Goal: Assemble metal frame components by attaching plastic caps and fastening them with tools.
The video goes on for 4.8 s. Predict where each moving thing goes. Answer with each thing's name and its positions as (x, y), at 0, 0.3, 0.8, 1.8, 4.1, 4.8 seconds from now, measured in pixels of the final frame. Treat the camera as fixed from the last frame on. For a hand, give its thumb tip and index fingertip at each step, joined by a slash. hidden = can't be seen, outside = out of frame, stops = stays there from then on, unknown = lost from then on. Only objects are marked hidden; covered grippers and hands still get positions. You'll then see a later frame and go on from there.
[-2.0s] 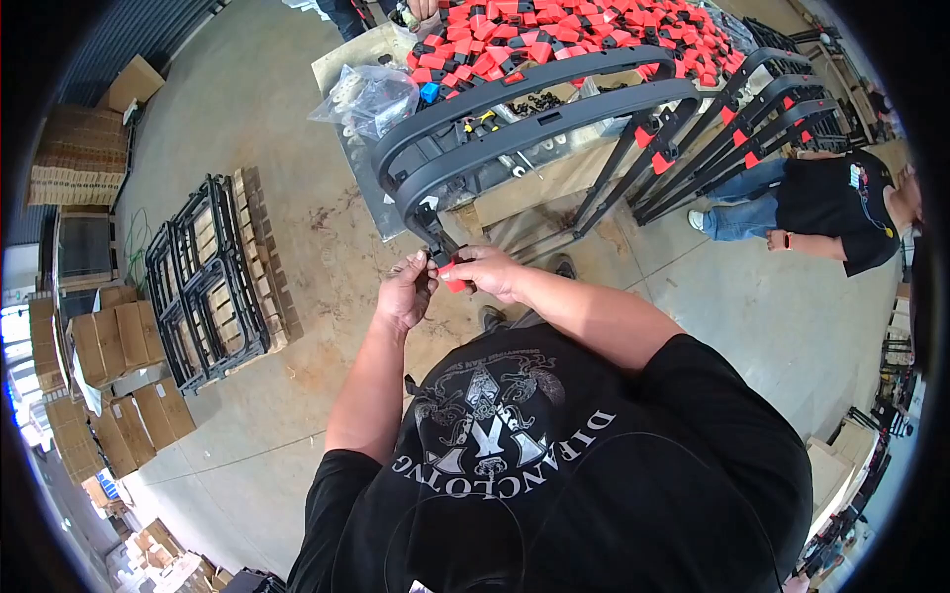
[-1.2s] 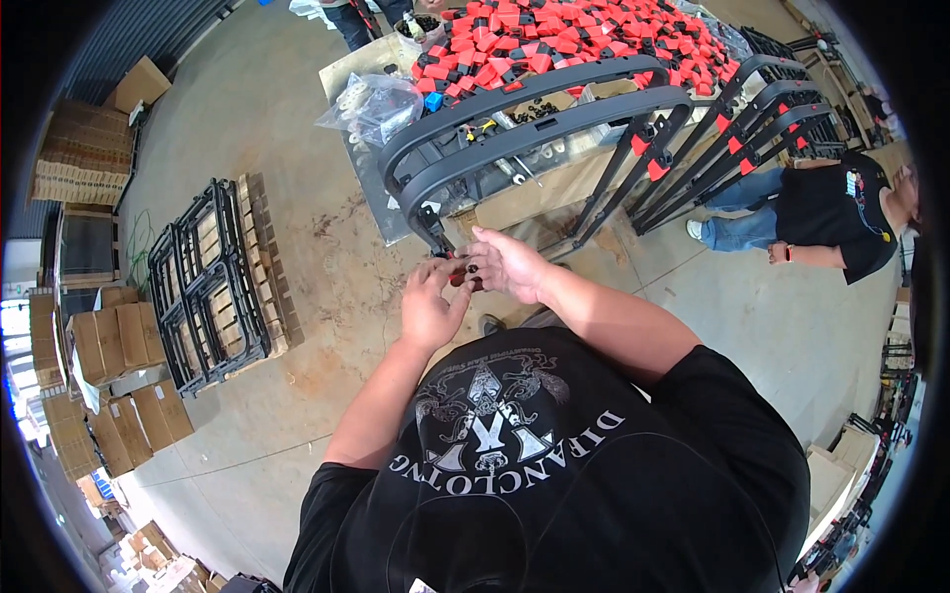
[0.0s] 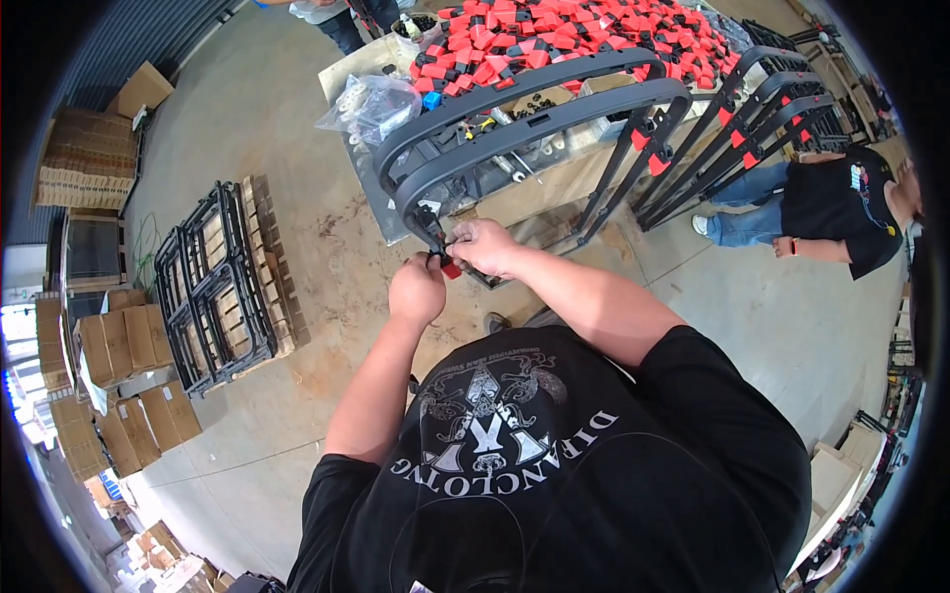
silver ratchet wrench: (512, 166) (512, 166) (512, 166) (512, 166) (634, 228) (607, 280)
yellow and black T-handle hex key: (475, 130) (475, 130) (475, 130) (475, 130) (414, 281) (410, 261)
left hand: (434, 257)/(430, 264) (434, 254)/(431, 265) (432, 256)/(428, 268) (432, 255)/(428, 266) (433, 266)/(423, 267) (406, 256)/(400, 261)
right hand: (448, 249)/(447, 247) (446, 248)/(449, 250) (441, 236)/(456, 258) (437, 237)/(445, 249) (603, 236)/(593, 230) (592, 270)/(594, 267)

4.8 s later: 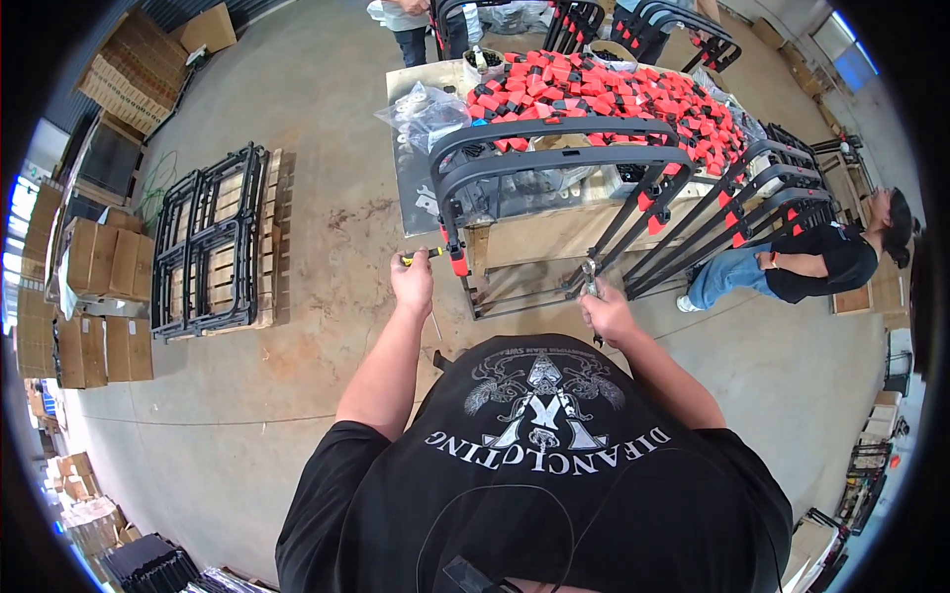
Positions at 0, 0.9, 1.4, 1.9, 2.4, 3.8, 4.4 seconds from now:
silver ratchet wrench: (594, 299) (582, 325) (503, 279) (472, 287) (469, 291) (474, 282) (476, 288)
right hand: (580, 298)/(583, 297) (571, 326)/(576, 326) (494, 280)/(502, 274) (456, 277)/(460, 282) (463, 281)/(466, 284) (468, 271)/(470, 274) (463, 278)/(468, 279)

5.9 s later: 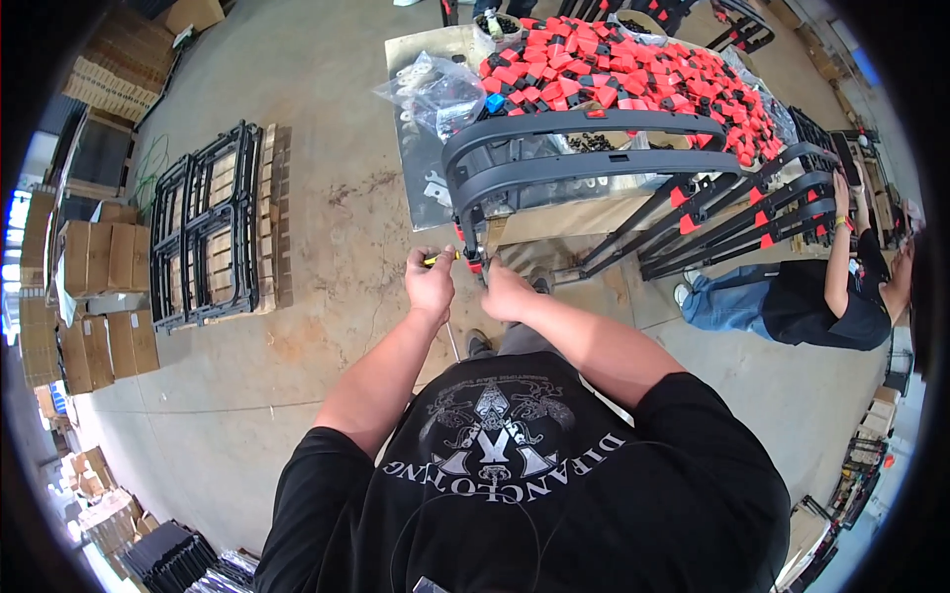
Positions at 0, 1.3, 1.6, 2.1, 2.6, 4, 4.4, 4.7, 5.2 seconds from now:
silver ratchet wrench: (491, 285) (569, 292) (621, 330) (633, 268) (661, 249) (676, 268) (674, 242) (675, 264) (666, 229)
yellow and black T-handle hex key: (436, 262) (423, 265) (419, 288) (654, 248) (691, 249) (690, 217) stops
left hand: (447, 248)/(437, 254) (451, 260)/(438, 265) (435, 286)/(429, 291) (647, 272)/(650, 268) (669, 236)/(664, 238) (681, 242)/(670, 245) (685, 237)/(680, 247) (682, 252)/(674, 253) (689, 233)/(684, 238)
right hand: (479, 293)/(492, 272) (557, 293)/(559, 292) (610, 329)/(609, 326) (644, 249)/(627, 253) (693, 253)/(683, 243) (698, 202)/(688, 216) (700, 200)/(691, 217) (692, 204)/(690, 212) (689, 210)/(690, 217)

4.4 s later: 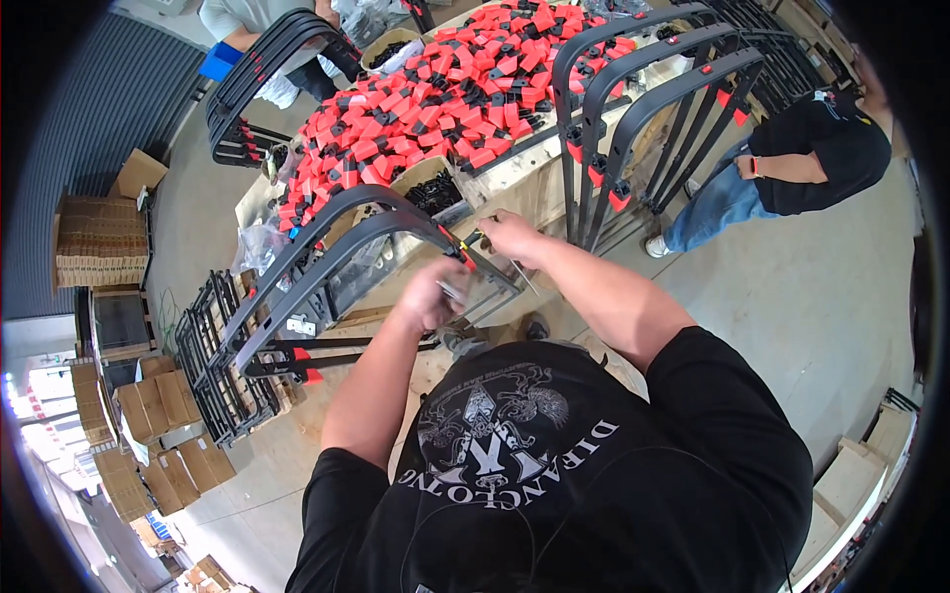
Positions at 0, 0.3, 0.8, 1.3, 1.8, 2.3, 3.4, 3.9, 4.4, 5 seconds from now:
silver ratchet wrench: (451, 291) (474, 306) (437, 282) (480, 306) (449, 284) (465, 300) (462, 295) (467, 296) stops
left hand: (465, 276)/(468, 289) (476, 290)/(474, 292) (470, 269)/(474, 273) (480, 291)/(474, 291) (471, 275)/(474, 282) (474, 283)/(465, 287) stops
right hand: (477, 220)/(488, 237) (471, 228)/(493, 227) (472, 237)/(497, 232) (470, 239)/(496, 231) (467, 239)/(494, 227) (461, 238)/(490, 229) (462, 243)/(488, 232) (491, 275)/(503, 272) (494, 283)/(508, 273) (501, 267)/(508, 269)

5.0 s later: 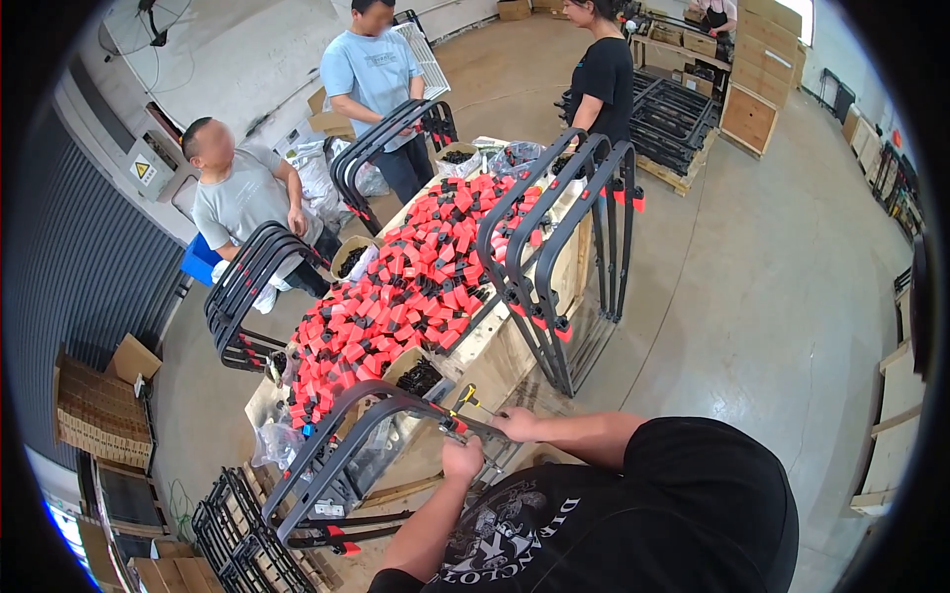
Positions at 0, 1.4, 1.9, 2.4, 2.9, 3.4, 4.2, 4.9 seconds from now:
silver ratchet wrench: (475, 452) (488, 456) (485, 448) (478, 449) (448, 470) (392, 486) (413, 551) (392, 465)
yellow and black T-handle hex key: (471, 399) (470, 400) (476, 396) (468, 397) (466, 404) (471, 394) (490, 376) hidden
left hand: (476, 438)/(465, 442) (490, 443)/(485, 446) (493, 441)/(482, 448) (488, 443)/(478, 452) (451, 454)/(454, 459) (397, 477)/(400, 481) (400, 535)/(395, 531) (385, 562)/(385, 559)
right hand: (493, 422)/(500, 423) (497, 430)/(511, 435) (502, 435)/(511, 433) (485, 438)/(503, 433) (483, 417)/(492, 402) (468, 402)/(464, 377) (478, 393)/(493, 370) (372, 469)/(378, 467)

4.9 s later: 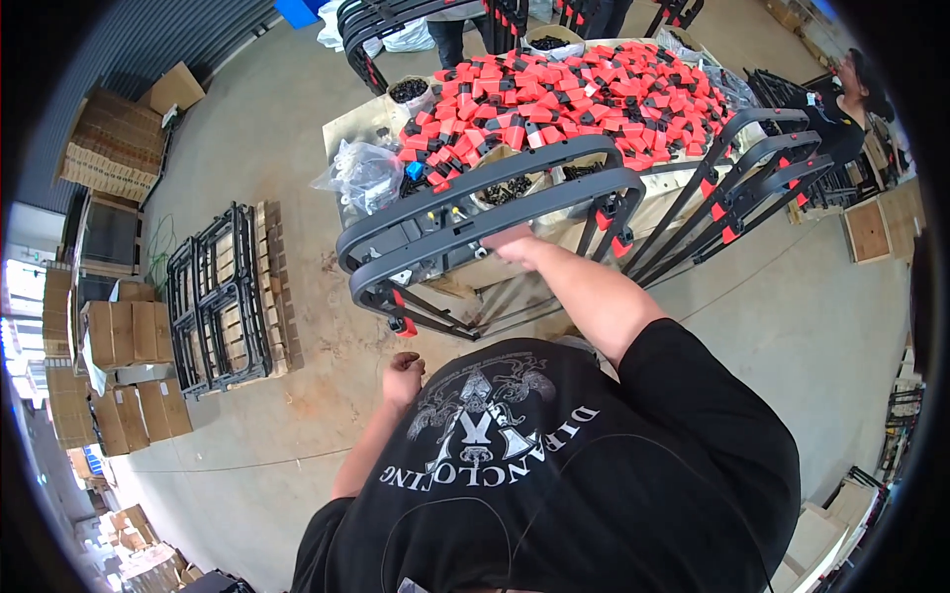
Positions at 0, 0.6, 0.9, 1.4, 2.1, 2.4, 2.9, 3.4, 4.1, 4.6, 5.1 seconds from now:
silver ratchet wrench: (497, 251) (473, 249) (473, 249) hidden hidden hidden hidden hidden hidden hidden hidden
black U-shaped metal frame: (490, 222) (491, 225) (494, 227) (501, 230) (505, 225) (499, 218) (505, 210) (500, 216) (480, 219) (491, 221) (494, 219)
red and black plastic cap: (405, 328) (401, 324) (398, 324) (390, 328) (405, 344) (395, 350) (401, 340) (403, 332) (406, 323) (411, 318) (397, 327)
left hand: (420, 361)/(418, 357) (414, 323)/(397, 320) (407, 316)/(391, 319) (403, 329)/(390, 324) (405, 330)/(405, 333) (405, 330)/(399, 334) (399, 323)/(406, 331) (399, 317)/(393, 337) (422, 317)/(403, 316) (429, 316)/(418, 310) (417, 342)/(406, 340)
right hand: (481, 243)/(484, 245) (600, 260)/(615, 258) (607, 238)/(622, 235) (611, 247)/(610, 244) (622, 236)/(617, 248) (619, 232)/(621, 251) (617, 229)/(620, 249) (616, 236)/(616, 251) (617, 241)/(633, 251) (621, 248)/(633, 255) (616, 253)/(629, 260)

